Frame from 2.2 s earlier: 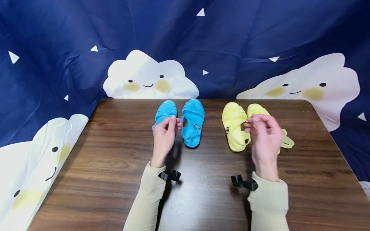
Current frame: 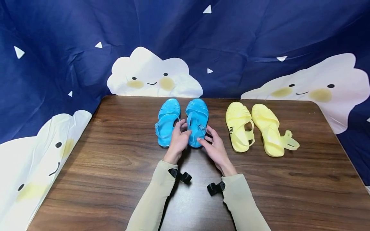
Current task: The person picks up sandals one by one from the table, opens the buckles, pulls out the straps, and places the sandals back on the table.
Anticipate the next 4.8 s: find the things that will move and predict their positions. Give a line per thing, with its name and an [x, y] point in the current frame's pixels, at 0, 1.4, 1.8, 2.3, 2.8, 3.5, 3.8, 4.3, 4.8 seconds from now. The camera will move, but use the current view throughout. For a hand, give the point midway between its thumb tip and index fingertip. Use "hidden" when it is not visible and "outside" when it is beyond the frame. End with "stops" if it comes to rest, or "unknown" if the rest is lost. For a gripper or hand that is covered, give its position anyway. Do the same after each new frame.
blue jelly sandal: [197, 123] [203, 130] [202, 133] [202, 134] [203, 141] [204, 149] stops
left hand: [192, 125] [200, 133] [200, 132] [200, 134] [200, 140] [201, 147] stops
right hand: [207, 131] [211, 137] [212, 139] [214, 141] [215, 149] [216, 157] stops

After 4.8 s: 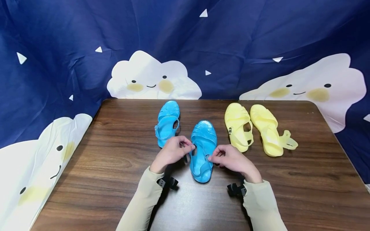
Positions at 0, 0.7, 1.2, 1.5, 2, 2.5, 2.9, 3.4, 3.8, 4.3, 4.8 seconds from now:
left hand: [198, 148] [210, 164] [215, 163] stops

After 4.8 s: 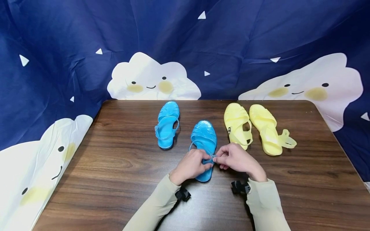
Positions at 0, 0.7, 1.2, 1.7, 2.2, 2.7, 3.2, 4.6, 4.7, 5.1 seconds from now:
left hand: [216, 163] [216, 164] [215, 165] [216, 165] [216, 164] [216, 162] [212, 164] [214, 152] stops

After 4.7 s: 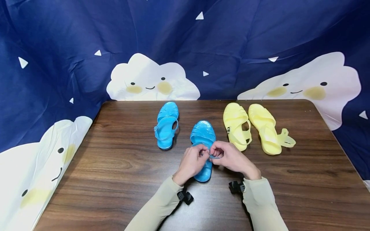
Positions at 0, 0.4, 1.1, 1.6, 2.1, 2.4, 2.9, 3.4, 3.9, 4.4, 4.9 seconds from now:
left hand: [213, 152] [211, 150] [213, 153] [213, 152] [211, 150] [211, 150] [210, 149] [208, 147] [204, 143] [208, 146] [212, 149]

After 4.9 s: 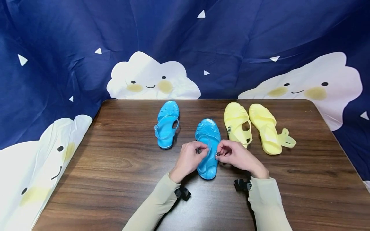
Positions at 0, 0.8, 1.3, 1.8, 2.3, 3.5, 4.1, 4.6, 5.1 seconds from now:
blue jelly sandal: [208, 148] [208, 148] [208, 148] [208, 149] [207, 148] [207, 148] [207, 143] [206, 136] [205, 132]
left hand: [212, 149] [215, 152] [211, 147] [199, 138] [201, 141] [206, 141] [203, 137] [201, 136] [200, 137]
right hand: [221, 156] [220, 156] [220, 155] [222, 152] [219, 154] [217, 156] [217, 148] [218, 142] [217, 143]

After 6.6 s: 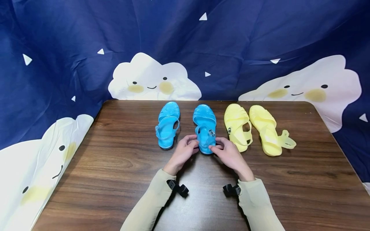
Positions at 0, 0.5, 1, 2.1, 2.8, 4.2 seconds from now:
blue jelly sandal: [168, 125] [168, 125] [168, 125] [168, 125] [169, 127] [174, 144]
left hand: [202, 139] [193, 134] [159, 120] [164, 127] [166, 130] [170, 149]
right hand: [217, 142] [219, 135] [208, 137] [178, 137] [179, 136] [187, 151]

